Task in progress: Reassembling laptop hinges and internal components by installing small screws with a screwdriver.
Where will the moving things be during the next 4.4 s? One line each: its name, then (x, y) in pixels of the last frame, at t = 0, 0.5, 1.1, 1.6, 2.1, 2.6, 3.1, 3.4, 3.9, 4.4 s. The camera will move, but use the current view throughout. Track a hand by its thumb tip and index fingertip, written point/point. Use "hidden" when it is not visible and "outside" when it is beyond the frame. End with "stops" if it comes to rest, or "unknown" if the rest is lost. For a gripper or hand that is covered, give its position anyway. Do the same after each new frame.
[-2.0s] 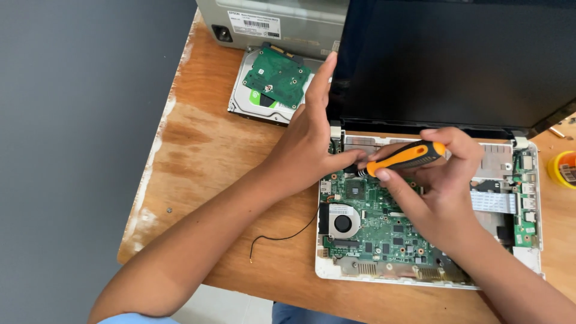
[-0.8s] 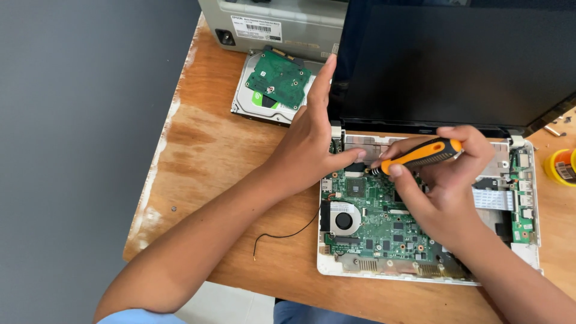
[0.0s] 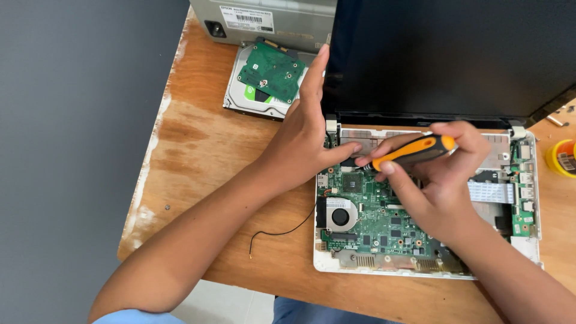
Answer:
orange and black screwdriver: (408, 153) (420, 147) outside outside (551, 207) (550, 215) (554, 209) (544, 217) (545, 208) outside
right hand: (389, 167)/(431, 140) (403, 156)/(445, 125) outside outside (526, 225)/(539, 194) (525, 232)/(527, 217) (524, 230)/(535, 210) (519, 231)/(527, 212) (515, 230)/(523, 211) outside

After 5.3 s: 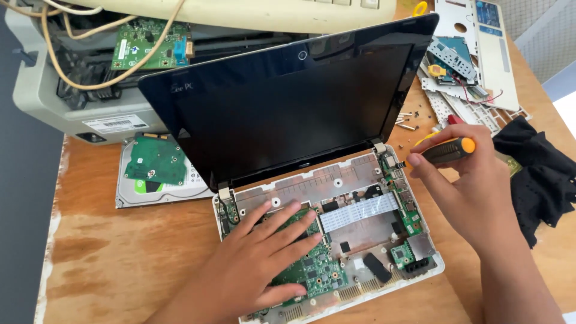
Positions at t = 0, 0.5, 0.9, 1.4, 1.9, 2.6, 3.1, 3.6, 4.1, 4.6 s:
orange and black screwdriver: (438, 154) (434, 153) (433, 155) (429, 153) (428, 154) (440, 162) (430, 166) (425, 167) (449, 161) (435, 161)
right hand: (414, 160)/(437, 139) (408, 159)/(436, 139) (408, 160)/(432, 142) (409, 158)/(431, 140) (407, 159)/(430, 140) (425, 174)/(427, 161) (417, 180)/(417, 165) (408, 177)/(413, 165) (424, 168)/(437, 153) (418, 170)/(426, 155)

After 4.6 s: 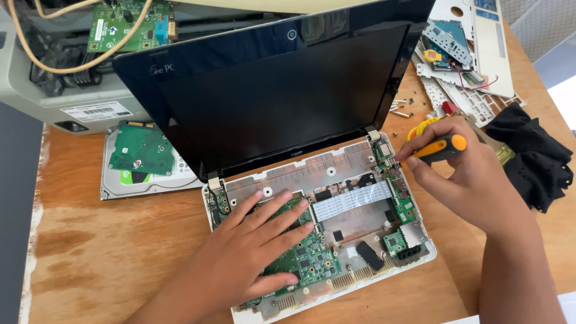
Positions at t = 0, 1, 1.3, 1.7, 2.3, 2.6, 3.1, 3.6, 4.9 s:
orange and black screwdriver: (431, 151) (428, 146) (426, 146) (425, 142) (428, 139) (428, 136) (443, 144) (423, 148) (425, 140)
right hand: (414, 160)/(422, 145) (402, 152)/(430, 136) (401, 152)/(427, 138) (400, 149)/(427, 129) (402, 147)/(429, 131) (406, 142)/(432, 126) (417, 152)/(430, 137) (402, 159)/(410, 145) (405, 146)/(402, 151)

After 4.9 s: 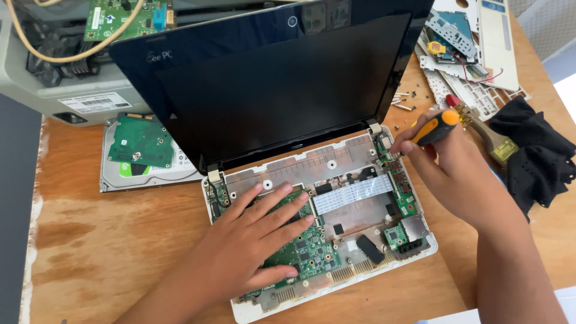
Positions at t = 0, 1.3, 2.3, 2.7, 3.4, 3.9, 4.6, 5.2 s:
orange and black screwdriver: (428, 133) (424, 134) (431, 153) (432, 162) (432, 143) (436, 152) (434, 149) (433, 148)
right hand: (408, 139)/(406, 144) (394, 146)/(400, 149) (404, 165)/(418, 151) (411, 173)/(418, 165) (397, 158)/(413, 151) (400, 165)/(402, 179) (401, 165)/(420, 152) (399, 164)/(408, 173)

